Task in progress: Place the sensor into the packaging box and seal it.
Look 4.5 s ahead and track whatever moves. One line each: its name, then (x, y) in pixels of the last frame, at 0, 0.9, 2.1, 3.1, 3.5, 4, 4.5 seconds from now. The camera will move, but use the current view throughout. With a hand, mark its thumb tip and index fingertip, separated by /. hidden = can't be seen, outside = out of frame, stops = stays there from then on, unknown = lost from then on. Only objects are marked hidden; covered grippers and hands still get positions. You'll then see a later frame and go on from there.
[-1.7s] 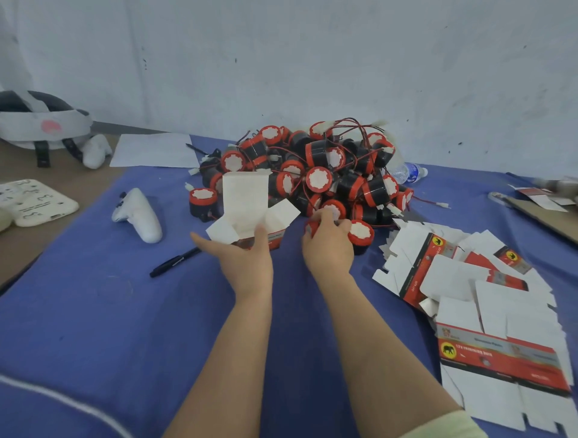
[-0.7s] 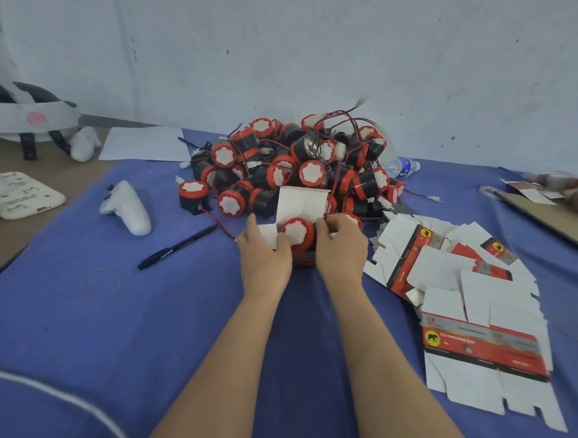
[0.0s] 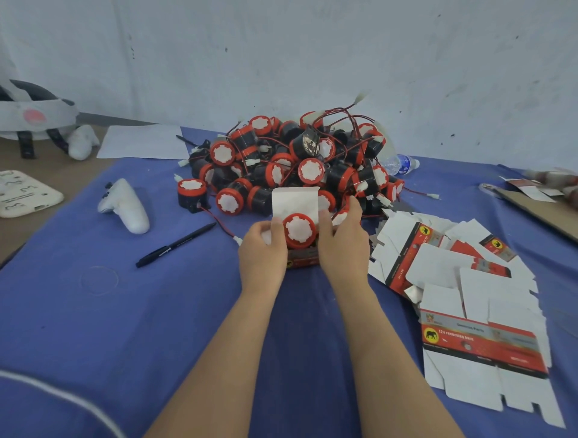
red and white packaging box: (301, 248) (298, 248) (304, 239) (306, 243) (305, 242) (305, 243) (302, 235)
left hand: (274, 215)/(273, 218) (282, 231)/(262, 212) (311, 247)/(306, 235) (299, 241)/(300, 234) (299, 241)/(300, 230) (300, 238)/(303, 217) (302, 240)/(305, 219)
right hand: (323, 209)/(355, 192) (311, 225)/(313, 233) (349, 216)/(345, 203) (328, 199)/(313, 218) (336, 227)/(326, 207) (325, 225)/(315, 226) (324, 234)/(311, 232)

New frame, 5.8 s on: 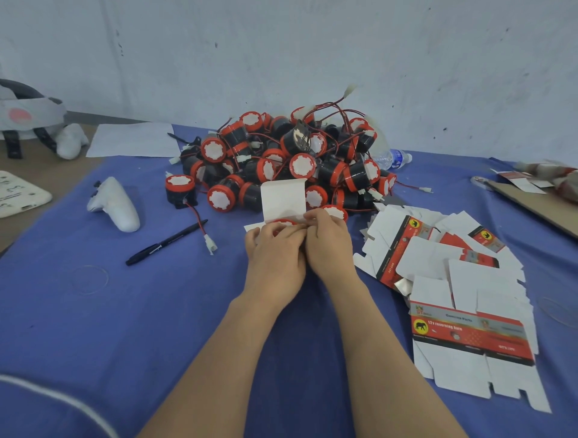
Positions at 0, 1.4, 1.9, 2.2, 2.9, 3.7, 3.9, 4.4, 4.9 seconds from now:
red and white packaging box: (289, 228) (284, 239) (290, 239) (286, 238) (290, 237) (290, 237) (290, 237) (290, 238) (284, 225)
red and black wired sensor: (284, 224) (281, 232) (278, 235) (283, 243) hidden hidden hidden hidden hidden
left hand: (301, 237)/(312, 219) (257, 213)/(278, 207) (275, 227)/(262, 211) (263, 226)/(267, 214) (283, 223)/(274, 208) (281, 233)/(279, 213) (270, 230)/(279, 213) (267, 223)/(278, 212) (265, 205)/(236, 209)
right hand: (315, 224)/(305, 214) (312, 228)/(298, 227) (326, 206)/(327, 193) (297, 228)/(300, 214) (299, 226)/(295, 209) (303, 220)/(293, 214) (302, 221)/(292, 214) (304, 224)/(296, 216) (298, 208)/(302, 215)

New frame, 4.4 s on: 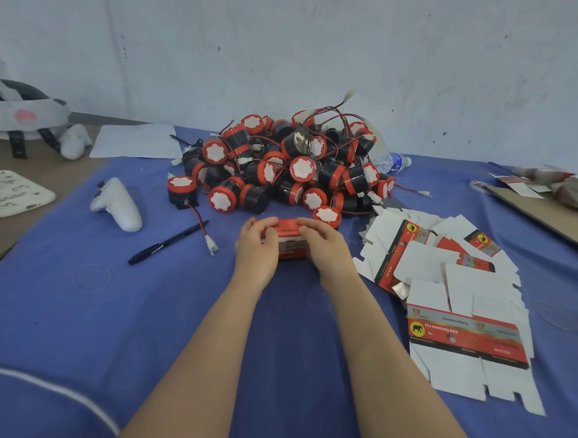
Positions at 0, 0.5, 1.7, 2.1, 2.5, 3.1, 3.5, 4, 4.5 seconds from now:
red and white packaging box: (290, 239) (284, 227) (282, 218) (279, 239) (279, 243) (286, 246) (287, 241) (289, 236) (286, 236)
left hand: (267, 224)/(278, 213) (266, 207)/(237, 210) (284, 227)/(251, 206) (265, 222)/(244, 221) (268, 227)/(248, 215) (269, 228)/(252, 215) (284, 234)/(257, 215) (294, 238)/(262, 216) (291, 236)/(263, 218)
right hand: (303, 226)/(296, 218) (298, 210)/(301, 216) (306, 219)/(299, 208) (305, 222)/(296, 236) (290, 240)/(276, 235) (290, 237)/(288, 245) (298, 231)/(294, 234) (295, 227)/(315, 216) (297, 226)/(305, 214)

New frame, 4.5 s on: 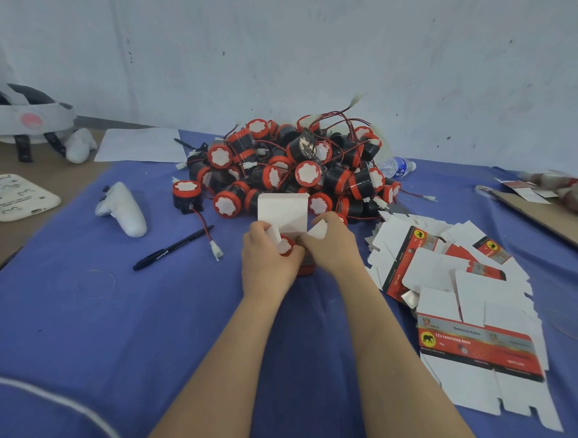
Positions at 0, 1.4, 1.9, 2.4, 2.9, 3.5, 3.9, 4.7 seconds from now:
red and white packaging box: (292, 242) (285, 252) (293, 251) (292, 251) (292, 250) (294, 251) (296, 252) (289, 237)
left hand: (297, 242)/(268, 224) (264, 233)/(276, 224) (269, 236)/(279, 218) (275, 240)/(283, 216) (275, 235)/(281, 213) (271, 239)/(285, 221) (275, 237)/(287, 222) (273, 229)/(277, 206)
right hand: (303, 233)/(311, 220) (294, 248)/(289, 227) (304, 228)/(292, 223) (299, 236)/(295, 221) (294, 236)/(297, 219) (304, 232)/(295, 225) (306, 227)/(295, 223) (302, 232)/(302, 222)

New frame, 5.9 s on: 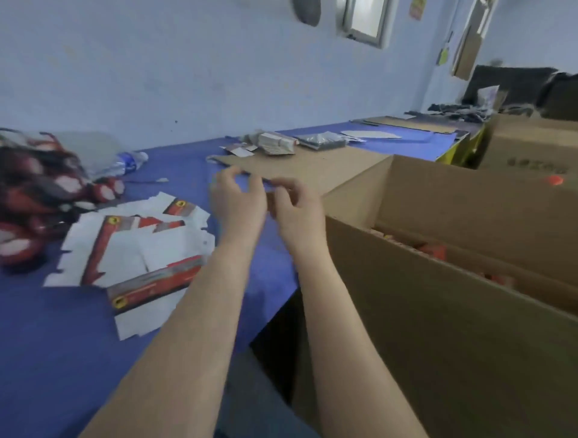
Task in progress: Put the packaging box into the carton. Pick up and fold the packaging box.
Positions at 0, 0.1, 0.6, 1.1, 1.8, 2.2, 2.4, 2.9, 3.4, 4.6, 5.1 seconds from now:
red and white packaging box: (158, 284) (158, 284) (141, 251) outside outside outside outside outside outside outside outside
left hand: (251, 177)/(242, 171) (170, 217)/(145, 213) (100, 248)/(57, 242) outside outside outside outside outside outside outside outside
right hand: (280, 192)/(267, 186) (213, 233)/(210, 244) (168, 239)/(173, 224) outside outside outside outside outside outside outside outside

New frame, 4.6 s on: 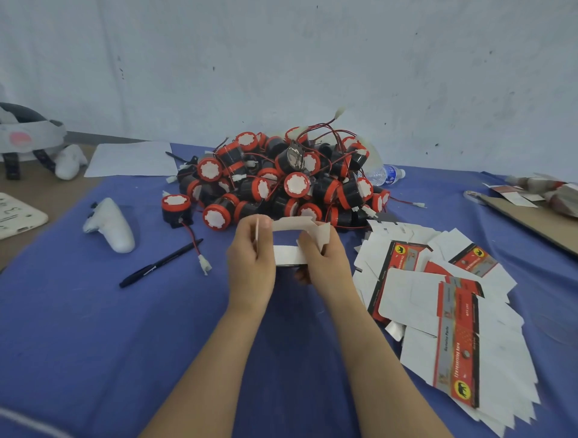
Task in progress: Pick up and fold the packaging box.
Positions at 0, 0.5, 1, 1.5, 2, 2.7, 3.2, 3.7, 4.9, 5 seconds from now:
red and white packaging box: (291, 243) (284, 242) (305, 247) (290, 243) (289, 246) (289, 238) (278, 228) (281, 238) (284, 230) (294, 238)
left hand: (264, 217)/(275, 220) (257, 244)/(270, 213) (293, 234)/(294, 207) (269, 236)/(273, 199) (275, 243)/(273, 206) (269, 229)/(279, 216) (251, 208)/(240, 216) (264, 215)/(277, 219) (276, 221)/(264, 204) (283, 231)/(271, 228)
right hand: (304, 232)/(302, 228) (306, 215)/(287, 214) (307, 237)/(305, 228) (291, 232)/(290, 224) (290, 240)/(295, 219) (310, 223)/(300, 226) (282, 230)/(285, 228) (336, 219)/(308, 223) (296, 225)/(286, 232) (314, 225)/(308, 225)

